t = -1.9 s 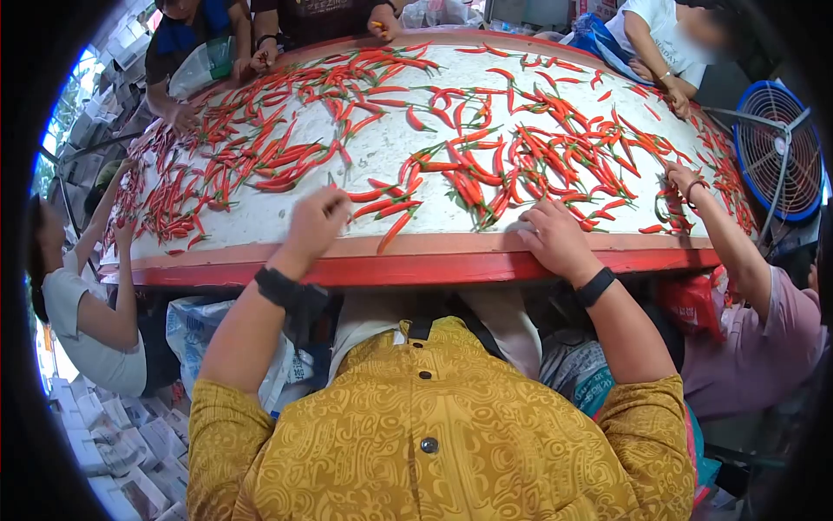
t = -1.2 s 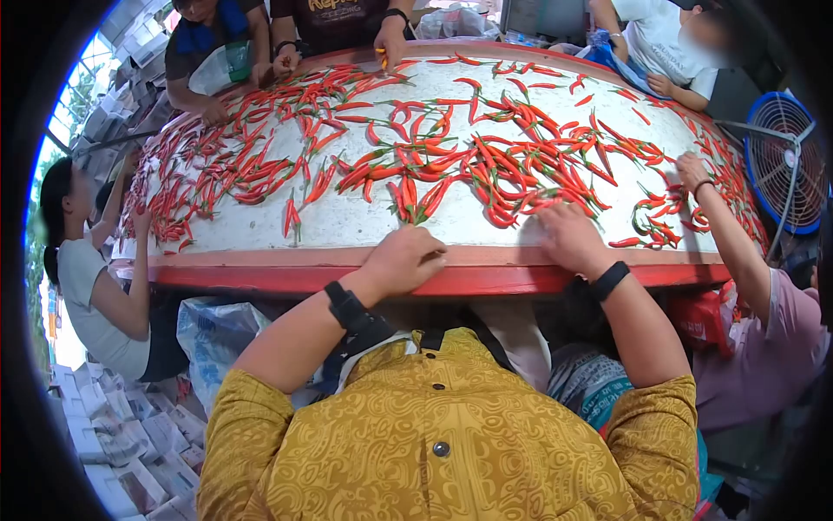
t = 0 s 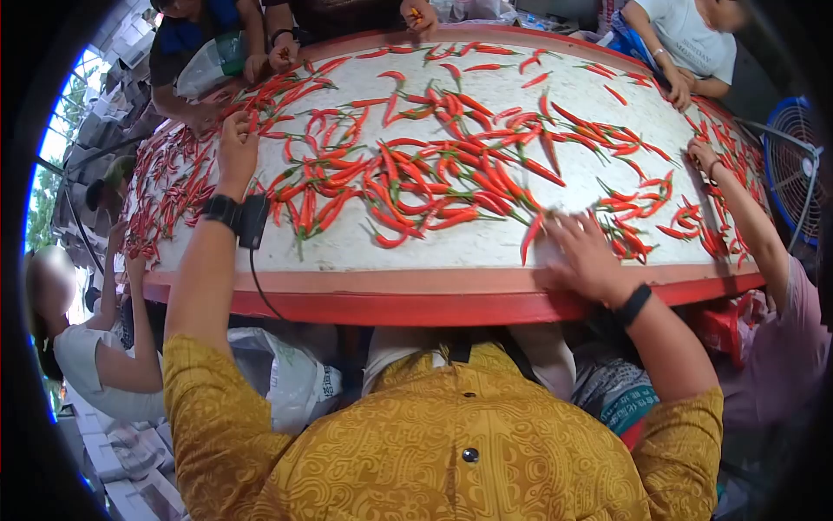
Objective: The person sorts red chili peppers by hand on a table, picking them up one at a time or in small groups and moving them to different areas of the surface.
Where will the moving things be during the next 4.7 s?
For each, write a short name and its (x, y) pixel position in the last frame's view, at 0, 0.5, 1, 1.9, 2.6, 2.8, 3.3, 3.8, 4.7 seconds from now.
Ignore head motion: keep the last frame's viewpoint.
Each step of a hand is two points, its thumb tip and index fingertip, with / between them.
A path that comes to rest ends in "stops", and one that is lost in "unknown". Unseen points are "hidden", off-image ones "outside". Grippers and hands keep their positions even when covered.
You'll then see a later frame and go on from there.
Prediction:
small red chili pepper: hidden hidden hidden (509, 132) (437, 377) hidden hidden hidden hidden
left hand: (251, 132)/(255, 121) (437, 202)/(429, 195) (509, 147)/(497, 136) (511, 147)/(507, 129) (456, 377)/(436, 380) (485, 384)/(465, 367) (684, 252)/(680, 240) (726, 238)/(721, 222) (739, 249)/(740, 240)
right hand: (554, 263)/(549, 226) (628, 252)/(627, 238) (662, 258)/(662, 249) (703, 257)/(702, 239) (730, 262)/(729, 246) (731, 268)/(728, 257) (742, 271)/(739, 266) (753, 268)/(752, 261) (759, 266)/(756, 258)

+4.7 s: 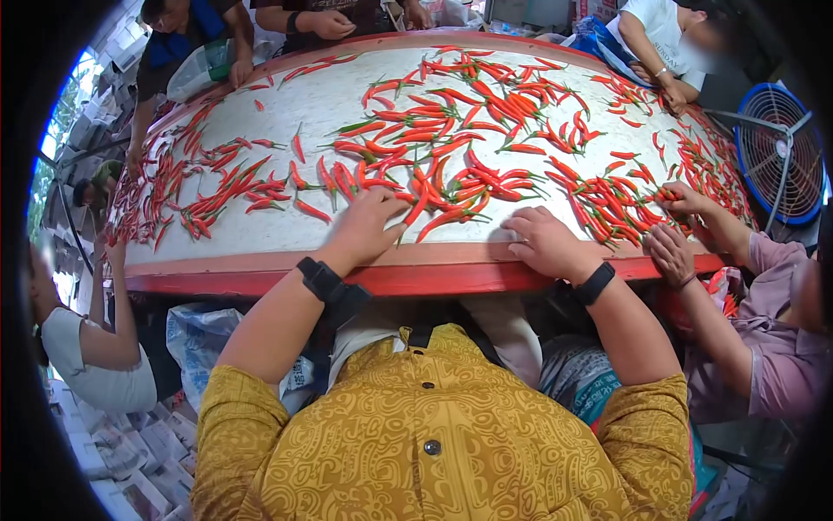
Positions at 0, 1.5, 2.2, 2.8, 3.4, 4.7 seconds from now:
left hand: (400, 225)/(403, 208) (599, 210)/(606, 189) (613, 208)/(615, 186) (658, 242)/(659, 227) (701, 258)/(703, 243) (718, 209)/(720, 191)
right hand: (517, 252)/(510, 237) (663, 235)/(662, 222) (661, 232)/(656, 207) (706, 231)/(705, 218) (726, 237)/(722, 232) (738, 235)/(735, 226)

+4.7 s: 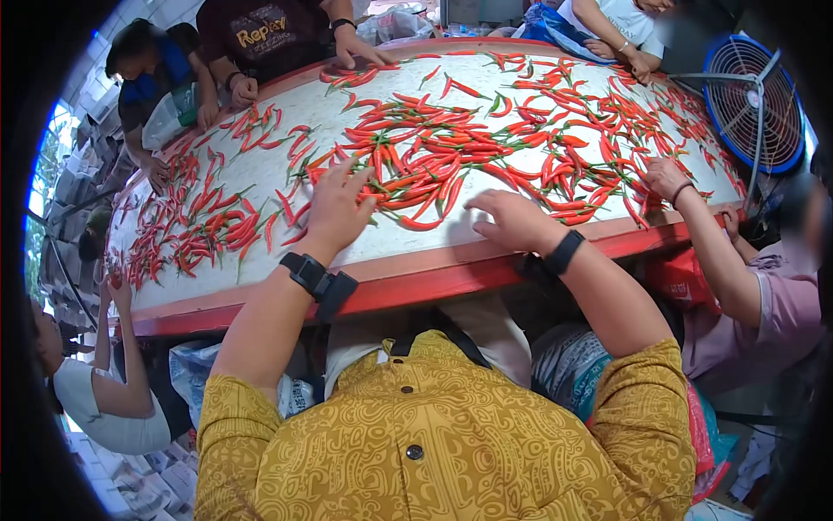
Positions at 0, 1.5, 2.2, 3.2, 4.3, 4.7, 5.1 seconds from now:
yellow-orange chili pepper with green stem: hidden hidden hidden (694, 154) (694, 154) (692, 147) (710, 169)
left hand: (373, 200)/(368, 168) (385, 108)/(380, 105) (360, 363)/(357, 374) (651, 193)/(649, 185) (677, 189)/(677, 180) (686, 183)/(686, 174) (715, 162)/(712, 165)
right hand: (477, 226)/(468, 209) (633, 221)/(632, 215) (665, 218)/(665, 214) (687, 195)/(682, 185) (707, 160)/(703, 160) (697, 160)/(692, 154) (728, 188)/(726, 177)

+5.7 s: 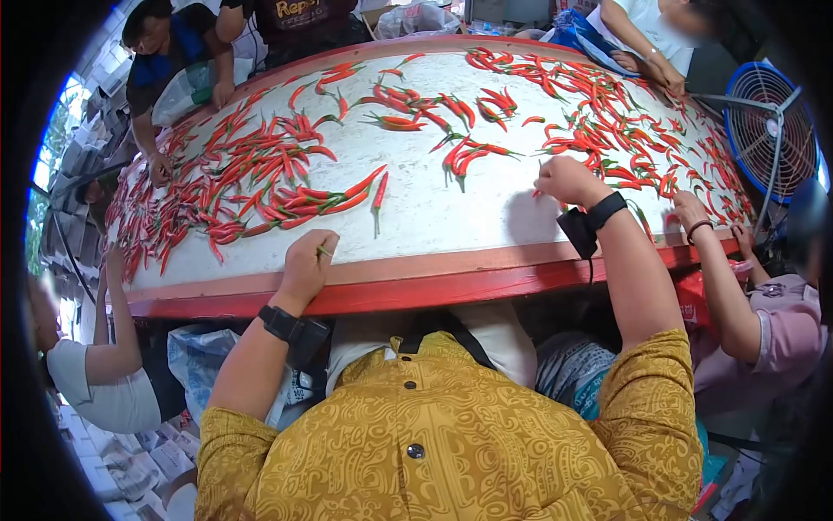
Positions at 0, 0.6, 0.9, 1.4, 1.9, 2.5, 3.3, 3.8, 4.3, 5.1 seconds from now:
yellow-orange chili pepper with green stem: (321, 249) (401, 246) (441, 243) (498, 238) hidden hidden (659, 222) hidden hidden hidden
dark red chili pepper with long stem: hidden hidden hidden hidden (632, 231) (632, 231) (669, 225) (642, 195) (669, 233) (691, 210)
short red chili pepper: (538, 193) (581, 201) hidden hidden hidden hidden hidden hidden hidden hidden
left hand: (335, 241)/(333, 239) (416, 236)/(410, 236) (452, 236)/(444, 240) (508, 227)/(499, 234) (619, 200)/(622, 191) (595, 183)/(586, 179) (662, 227)/(661, 222) (679, 200)/(677, 195) (699, 231)/(697, 227) (723, 213)/(722, 209)
right hand: (540, 176)/(542, 178) (592, 215)/(586, 213) (573, 153)/(560, 144) (515, 154)/(504, 142) (647, 200)/(638, 194) (605, 161)/(592, 145) (702, 233)/(693, 226) (717, 234)/(711, 233) (681, 191)/(670, 186) (731, 210)/(726, 203)

